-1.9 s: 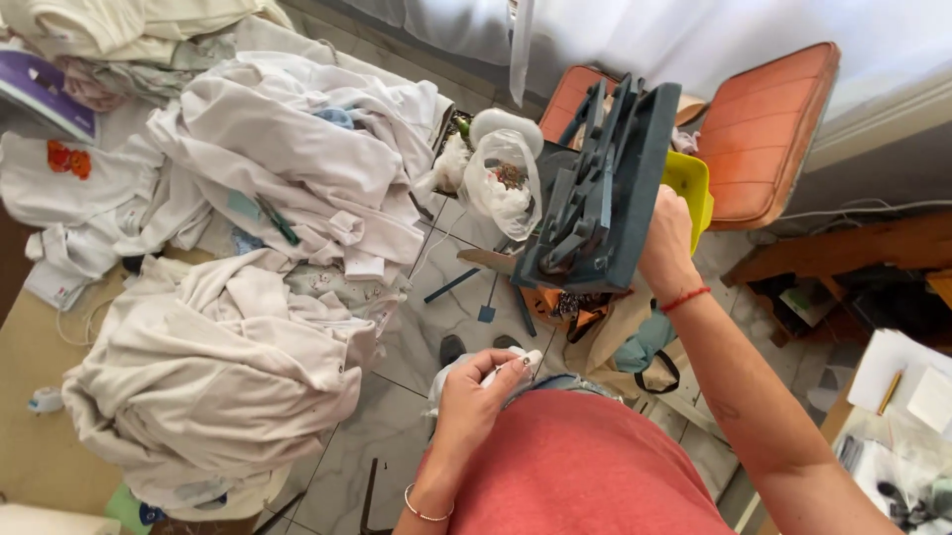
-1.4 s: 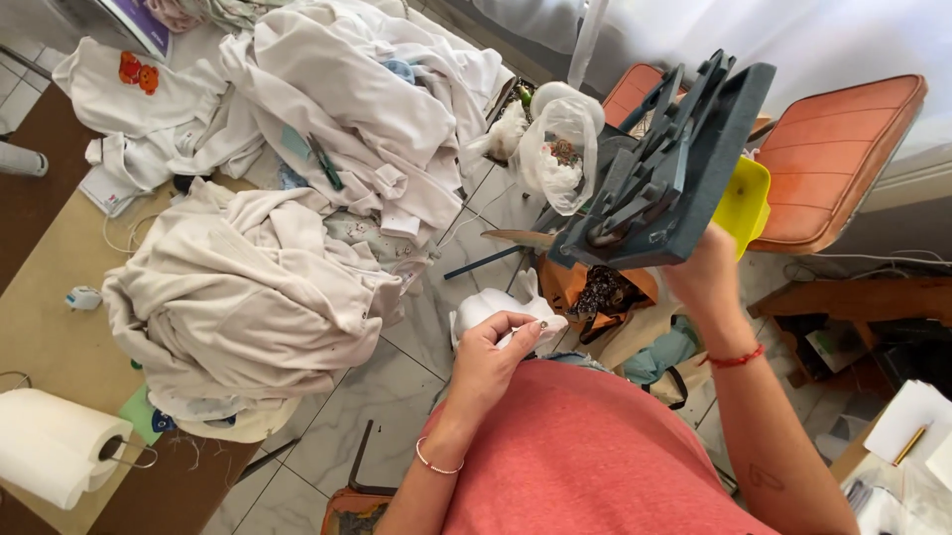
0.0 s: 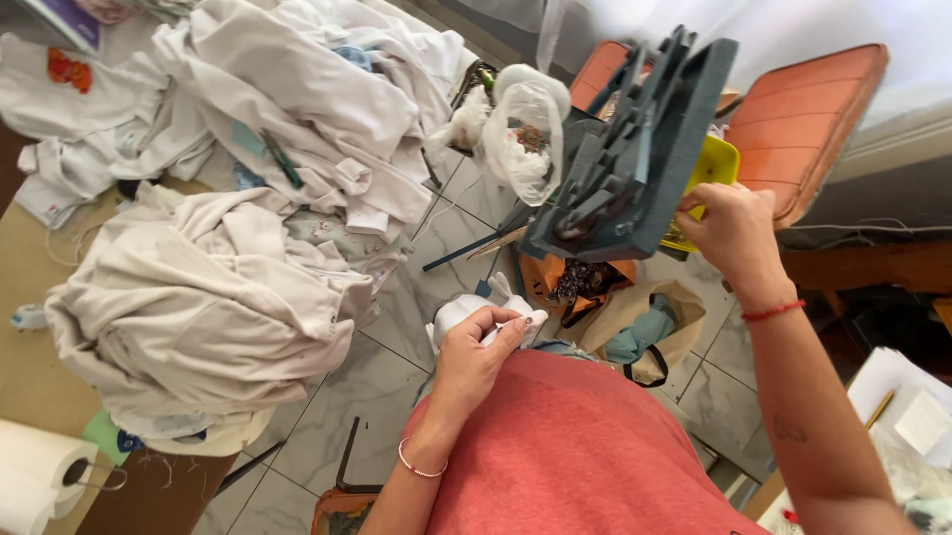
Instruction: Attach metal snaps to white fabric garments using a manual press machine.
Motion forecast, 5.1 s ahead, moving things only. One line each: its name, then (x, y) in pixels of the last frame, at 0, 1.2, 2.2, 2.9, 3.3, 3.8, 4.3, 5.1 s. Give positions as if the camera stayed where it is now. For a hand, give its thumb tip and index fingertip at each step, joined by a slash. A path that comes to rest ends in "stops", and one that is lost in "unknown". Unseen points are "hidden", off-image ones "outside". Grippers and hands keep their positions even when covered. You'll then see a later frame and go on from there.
white baby bodysuit with snaps and blue patch: (467, 315) (444, 325) (143, 373) (167, 330) (175, 328) (170, 323) (144, 325) (145, 327)
left hand: (524, 320)/(525, 316) (511, 322)/(513, 318) outside (95, 390)/(100, 389) (92, 355)/(106, 365) (101, 375)/(117, 377) (57, 353)/(74, 358) (64, 289)/(23, 281)
right hand: (671, 217)/(679, 211) (541, 252)/(549, 245) (183, 243)/(159, 233) (208, 251)/(218, 240) (195, 253)/(204, 248) (181, 239)/(200, 236) (160, 247)/(172, 241) (112, 264)/(113, 240)

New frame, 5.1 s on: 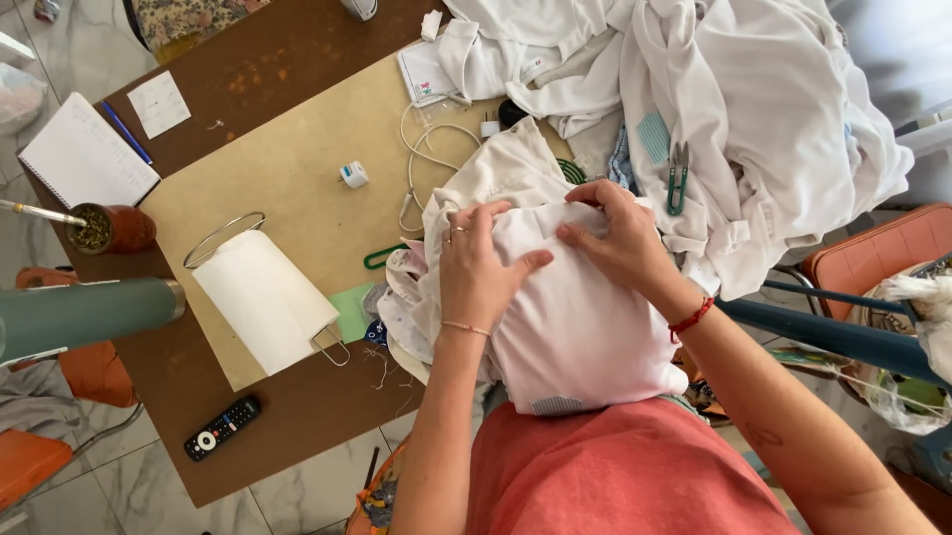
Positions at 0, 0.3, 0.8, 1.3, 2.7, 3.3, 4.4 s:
white baby bodysuit with snaps and blue patch: (577, 315) (578, 308) (587, 320) (586, 326) (586, 319) (617, 334) outside
left hand: (552, 248)/(501, 207) (518, 215)/(503, 207) (509, 252)/(528, 248) (531, 253)/(532, 246) (523, 239)/(509, 228) (566, 270)/(548, 270) outside
right hand: (562, 227)/(571, 203) (574, 202)/(573, 177) (596, 217)/(577, 224) (575, 229)/(566, 238) (549, 241)/(551, 230) (586, 262)/(586, 253) outside

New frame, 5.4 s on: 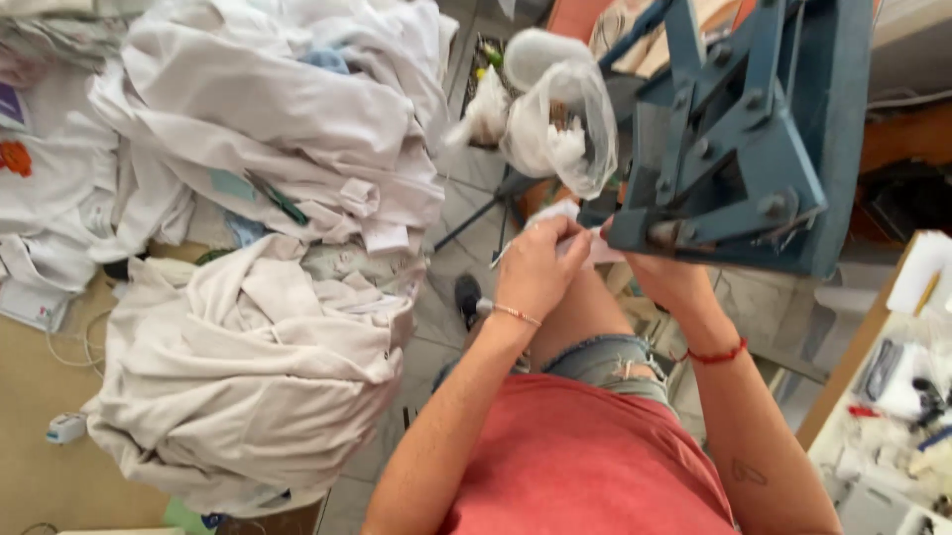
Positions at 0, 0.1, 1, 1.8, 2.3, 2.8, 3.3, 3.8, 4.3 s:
white baby bodysuit with snaps and blue patch: (565, 226) (543, 228) (537, 268) (635, 398) (668, 375) (673, 357) (655, 338) (676, 333) (657, 332)
left hand: (587, 244)/(580, 246) (585, 247)/(580, 249) (596, 292)/(598, 292) (631, 367)/(592, 359) (603, 324)/(602, 291) (672, 418)/(693, 383) (668, 384)/(704, 377) (708, 411)/(707, 380) (679, 379)/(682, 384)
right hand: (632, 242)/(629, 229) (632, 242)/(630, 229) (634, 291)/(634, 288) (716, 485)/(696, 472) (761, 468)/(714, 458) (729, 388)/(716, 398) (691, 382)/(731, 375) (699, 377)/(747, 382) (727, 218)/(724, 226)

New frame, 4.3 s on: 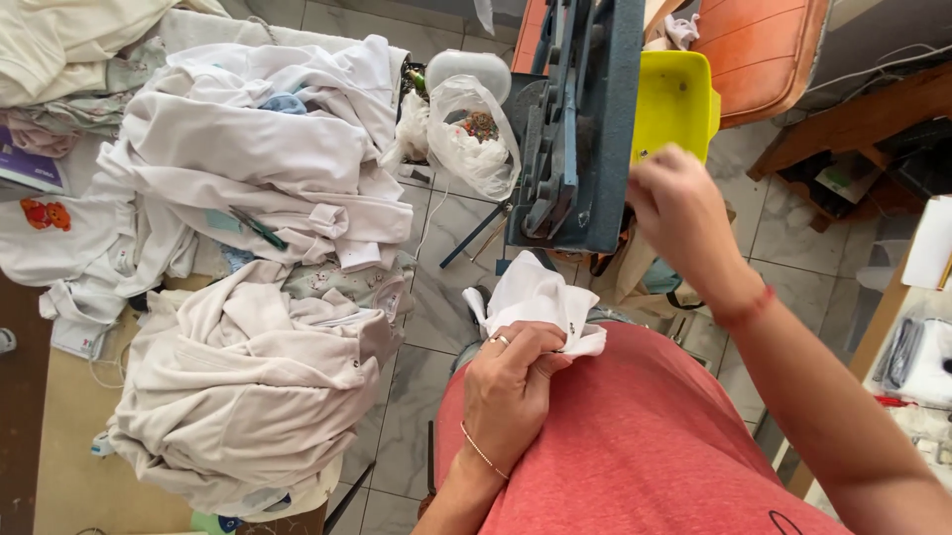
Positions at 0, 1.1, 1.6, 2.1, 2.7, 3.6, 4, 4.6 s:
white baby bodysuit with snaps and blue patch: (535, 303) (501, 301) (509, 299) (504, 301) (484, 300) (488, 315) (487, 341) (494, 342)
left hand: (559, 347)/(558, 351) (544, 336)/(536, 344) (544, 337)/(536, 342) (545, 336)/(535, 341) (522, 331)/(515, 333) (514, 370)/(496, 357) (487, 391)/(513, 394) (497, 394)/(517, 393)
right hand: (629, 190)/(627, 198) (551, 230)/(538, 212) (673, 141)/(680, 136) (686, 131)/(688, 131) (534, 225)/(538, 205) (554, 366)/(539, 342) (557, 392)/(549, 383) (547, 387)/(544, 371)

